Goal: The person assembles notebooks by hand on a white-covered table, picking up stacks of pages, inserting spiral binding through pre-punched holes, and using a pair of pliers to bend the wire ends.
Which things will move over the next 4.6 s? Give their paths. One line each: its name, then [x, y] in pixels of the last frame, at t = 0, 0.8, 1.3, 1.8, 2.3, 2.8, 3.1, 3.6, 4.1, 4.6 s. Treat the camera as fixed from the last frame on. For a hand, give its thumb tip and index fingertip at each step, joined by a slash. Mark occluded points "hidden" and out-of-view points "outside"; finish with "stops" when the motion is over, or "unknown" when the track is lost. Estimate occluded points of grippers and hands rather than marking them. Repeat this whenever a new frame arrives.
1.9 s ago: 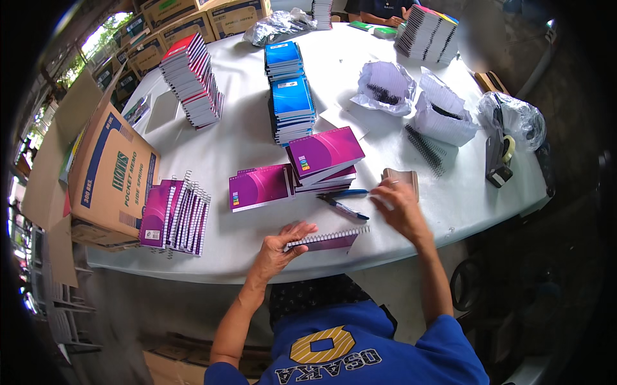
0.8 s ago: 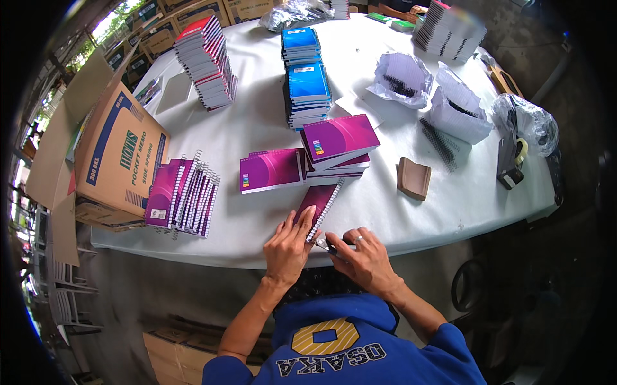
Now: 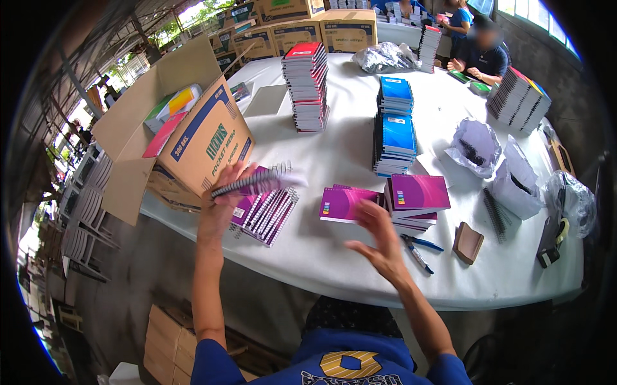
purple notebook: [258, 183] [241, 196] [245, 194] [251, 186] [248, 196] stops
purple notebook: [347, 204] [347, 204] [347, 204] [347, 204] [347, 204] [353, 209] [340, 243] [373, 257] [376, 257] [391, 259]
left hand: [223, 198]/[228, 164] [245, 175]/[246, 167] [219, 199]/[213, 178] [245, 194]/[241, 170] [240, 169]/[255, 187] [241, 183]/[247, 168] [312, 227]/[331, 231] [360, 259]/[356, 215] [364, 265]/[340, 205] [388, 267]/[401, 239]
right hand: [345, 245]/[361, 203] [286, 213]/[281, 201] [268, 149]/[280, 158] [254, 159]/[274, 167] [288, 219]/[279, 205] [354, 230]/[348, 203] [338, 261]/[330, 237] [375, 264]/[378, 256] [376, 265]/[376, 255] [481, 218]/[481, 214]

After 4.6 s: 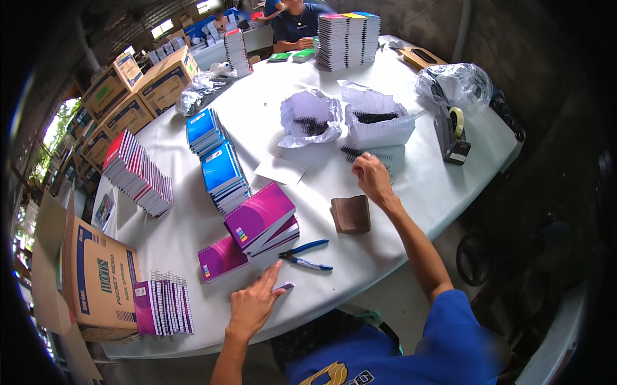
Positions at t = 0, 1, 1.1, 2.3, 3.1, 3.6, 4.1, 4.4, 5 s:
brown curved pad: [351, 214] [351, 214] [351, 214] [308, 265] [283, 282] [275, 284] [275, 287] [271, 284] [349, 215]
purple notebook: [270, 294] [268, 297] [267, 296] [269, 303] [269, 305] [266, 300] [278, 300] [275, 301] [254, 289]
black spiral wire coil: [371, 157] [307, 274] [306, 273] [320, 281] [297, 287] [294, 287] [285, 296] [276, 296] [259, 286]
left hand: [286, 291]/[278, 261] [285, 293]/[279, 266] [285, 292]/[279, 265] [284, 304]/[271, 265] [283, 304]/[264, 260] [272, 299]/[236, 258] [275, 297]/[242, 265] [269, 301]/[238, 267] [263, 306]/[253, 284]
right hand: [353, 177]/[352, 174] [301, 280]/[293, 273] [300, 280]/[293, 274] [325, 268]/[308, 257] [294, 285]/[283, 276] [291, 278]/[276, 276] [281, 286]/[272, 280] [275, 288]/[271, 279] [310, 261]/[298, 242]

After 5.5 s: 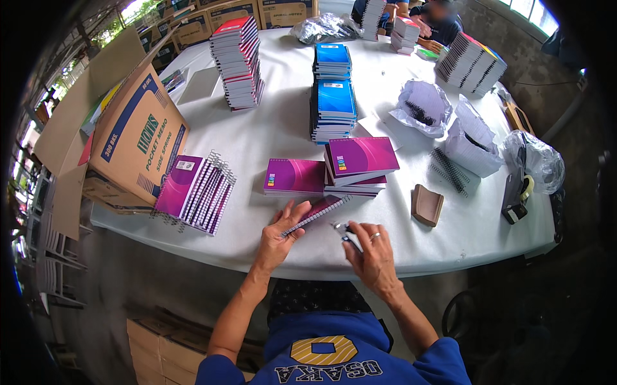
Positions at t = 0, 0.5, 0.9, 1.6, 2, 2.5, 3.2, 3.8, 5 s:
blue-handled pliers: [347, 236] [309, 245] [307, 245] [354, 212] [356, 207] stops
purple notebook: [312, 215] [311, 214] [310, 213] [181, 176] [175, 176] stops
purple notebook: [294, 176] [294, 176] [294, 176] [294, 176] [294, 176] [294, 184] [319, 232] stops
black spiral wire coil: [317, 215] [317, 215] [314, 211] [186, 176] stops
black spiral wire coil: hidden hidden hidden hidden hidden hidden hidden [449, 166] [363, 233]
left hand: [308, 233]/[303, 202] [302, 227]/[301, 200] [304, 228]/[303, 200] [190, 215]/[186, 173] [302, 205]/[301, 161] [287, 202]/[301, 178] [312, 234]/[276, 189] [347, 240]/[351, 209] [344, 238]/[355, 209]
right hand: [344, 245]/[352, 222] [312, 256]/[316, 233] [312, 257]/[313, 236] [357, 223]/[359, 204] [357, 219]/[362, 200] [323, 219]/[318, 224] [329, 238]/[335, 232] [441, 172]/[443, 164] [360, 245]/[362, 233]

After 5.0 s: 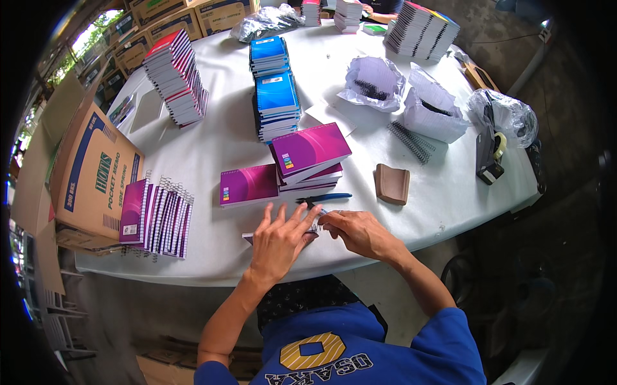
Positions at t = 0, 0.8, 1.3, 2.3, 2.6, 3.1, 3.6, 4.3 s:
brown curved pad: [391, 184] [391, 184] [389, 183] [320, 227] [314, 222] [311, 220] [301, 225] [329, 207]
purple notebook: [280, 237] [276, 235] [282, 251] [285, 241] stops
black spiral wire coil: [328, 227] [338, 225] [346, 255] [335, 233] [328, 239] [325, 235] [316, 237] [304, 235]
left hand: [309, 236]/[313, 205] [309, 234]/[316, 204] [319, 262]/[327, 237] [306, 246]/[305, 197] [297, 245]/[297, 201] [291, 239]/[255, 191] [293, 238]/[258, 192] [287, 242]/[272, 202]
right hand: [326, 240]/[326, 228] [327, 232]/[324, 223] [386, 206]/[384, 180] [346, 221]/[326, 221] [335, 223]/[322, 221] [327, 219]/[316, 220] [317, 226]/[307, 222] [345, 211]/[337, 205]

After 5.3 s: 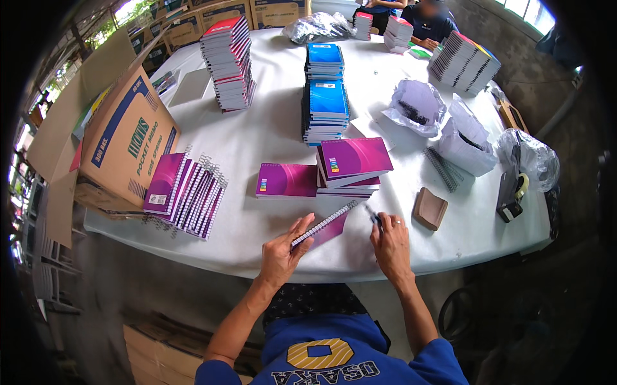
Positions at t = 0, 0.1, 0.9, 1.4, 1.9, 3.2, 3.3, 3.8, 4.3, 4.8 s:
blue-handled pliers: [375, 218] [357, 241] [350, 236] [364, 215] stops
purple notebook: [323, 228] [317, 225] [256, 205] [170, 177] [155, 187] [165, 182] stops
purple notebook: [286, 180] [286, 180] [286, 180] [286, 180] [286, 180] [314, 239] [311, 242] [316, 240] [308, 241] [310, 240]
black spiral wire coil: [325, 222] [322, 223] [263, 205] [162, 164] [171, 183] [180, 182] stops
black spiral wire coil: hidden hidden hidden hidden hidden hidden hidden [444, 165] [425, 174] [364, 243]
left hand: [314, 239]/[308, 213] [315, 240]/[309, 213] [257, 226]/[254, 194] [133, 202]/[148, 152] [161, 176]/[162, 161] [302, 245]/[293, 202] [301, 244]/[285, 201] [337, 245]/[345, 215] [331, 245]/[335, 213] [334, 244]/[337, 212]
right hand: [370, 230]/[381, 213] [354, 256]/[358, 234] [348, 245]/[344, 229] [231, 209]/[233, 153] [179, 214]/[174, 206] [324, 243]/[328, 235] [322, 245]/[326, 238] [435, 171]/[435, 166] [421, 176]/[415, 165] [359, 246]/[357, 240]

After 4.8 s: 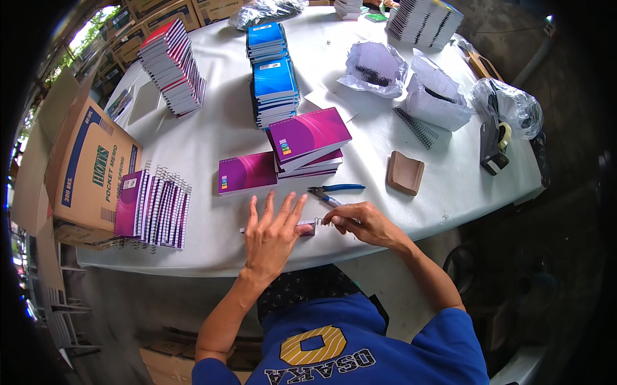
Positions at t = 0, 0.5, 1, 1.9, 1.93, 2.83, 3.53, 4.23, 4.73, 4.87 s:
blue-handled pliers: [331, 194] [331, 194] [331, 194] [331, 194] [331, 194] [331, 194] [331, 194] [333, 191] [305, 248] [296, 253]
brown curved pad: [405, 173] [405, 173] [379, 184] [316, 220] [314, 225] [307, 213] [294, 208] [413, 174] stops
purple notebook: [279, 230] [281, 228] [279, 237] [285, 236] [284, 237] [291, 225] [297, 224] [282, 214] [293, 214] [292, 214]
black spiral wire coil: [337, 222] [331, 223] [339, 227] [340, 236] [339, 234] [328, 230] [304, 224] [284, 211] [297, 216] [295, 210]
left hand: [307, 228]/[302, 195] [314, 235]/[327, 202] [294, 240]/[305, 202] [295, 244]/[293, 201] [294, 244]/[292, 201] [292, 229]/[254, 177] [288, 229]/[259, 182] [278, 233]/[276, 204] [287, 238]/[277, 207] [290, 236]/[278, 205]
right hand: [332, 226]/[329, 220] [330, 233]/[328, 223] [389, 197]/[366, 181] [333, 231]/[311, 216] [328, 231]/[308, 216] [327, 225]/[305, 213] [302, 218]/[290, 208] [350, 200]/[345, 180] [312, 258]/[304, 230] [301, 266]/[290, 239]

